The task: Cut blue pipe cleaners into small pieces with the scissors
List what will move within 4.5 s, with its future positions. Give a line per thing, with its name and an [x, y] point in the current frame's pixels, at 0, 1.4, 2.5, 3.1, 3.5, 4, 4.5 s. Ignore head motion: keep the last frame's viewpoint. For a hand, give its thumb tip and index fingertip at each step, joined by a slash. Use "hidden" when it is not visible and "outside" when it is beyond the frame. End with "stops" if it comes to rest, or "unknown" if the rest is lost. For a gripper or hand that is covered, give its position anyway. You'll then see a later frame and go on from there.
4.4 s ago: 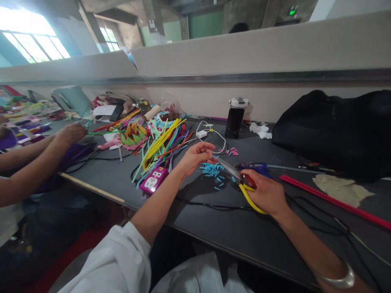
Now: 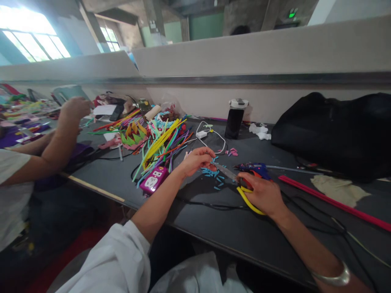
scissors with red and yellow handles: [238, 181] [256, 174] [264, 172] [257, 175] [261, 174] [264, 176] [261, 175]
left hand: [213, 161]/[214, 157] [217, 192]/[216, 193] [243, 175]/[241, 176] [250, 173]/[247, 180] [247, 179]/[252, 175] [249, 176]/[251, 173] [248, 170]/[243, 176]
right hand: [245, 186]/[239, 178] [245, 179]/[245, 173] [265, 168]/[249, 166] [248, 176]/[242, 165] [256, 171]/[246, 167] [258, 173]/[247, 167] [252, 176]/[246, 166]

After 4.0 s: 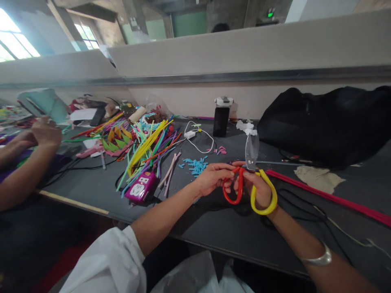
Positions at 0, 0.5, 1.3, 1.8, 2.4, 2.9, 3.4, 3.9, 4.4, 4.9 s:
scissors with red and yellow handles: [250, 174] [247, 173] [244, 173] [250, 174] [251, 178] [254, 175] [248, 167] [234, 159] [237, 160] [224, 162]
left hand: [236, 175]/[237, 172] [234, 170]/[230, 175] [235, 168]/[238, 169] [256, 207]/[244, 169] [249, 188]/[246, 185] [239, 170]/[242, 176] [231, 164]/[230, 172] [219, 157]/[219, 165] [232, 164]/[230, 166] unknown
right hand: [244, 171]/[234, 165] [238, 175]/[233, 165] [236, 173]/[234, 161] [246, 169]/[239, 162] [252, 171]/[242, 169] [256, 172]/[246, 166] [240, 181]/[242, 165] [247, 169]/[237, 168] [247, 170]/[239, 170] [227, 192]/[227, 166]

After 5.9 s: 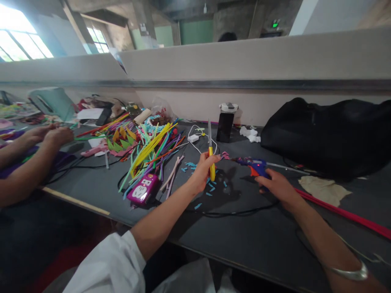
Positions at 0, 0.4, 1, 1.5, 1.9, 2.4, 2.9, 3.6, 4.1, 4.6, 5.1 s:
scissors with red and yellow handles: [211, 154] [217, 154] [214, 155] [220, 158] [227, 158] stops
blue hot glue gun: [255, 166] [271, 158] [271, 162] [275, 166] [272, 171] [273, 174] [272, 174] [271, 174] [271, 174] [277, 172] [270, 174]
left hand: [219, 158]/[215, 156] [226, 166]/[220, 157] [221, 162]/[223, 154] [228, 168]/[227, 159] [236, 180]/[226, 158] [234, 183]/[225, 155] stops
right hand: [254, 177]/[256, 179] [260, 174]/[264, 177] [261, 171]/[260, 174] [261, 173]/[260, 176] [258, 179]/[260, 184] [256, 182]/[264, 187] [258, 183]/[265, 190] [257, 182]/[266, 189] [255, 182]/[265, 188] [260, 179]/[268, 189] [257, 182]/[266, 188]

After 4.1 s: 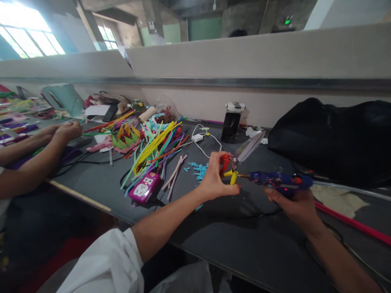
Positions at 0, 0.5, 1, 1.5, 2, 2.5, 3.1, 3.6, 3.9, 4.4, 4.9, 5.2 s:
blue hot glue gun: [281, 181] [288, 179] [280, 180] [280, 179] [279, 179] [277, 178] [279, 178] [278, 178] [278, 179] [274, 178] stops

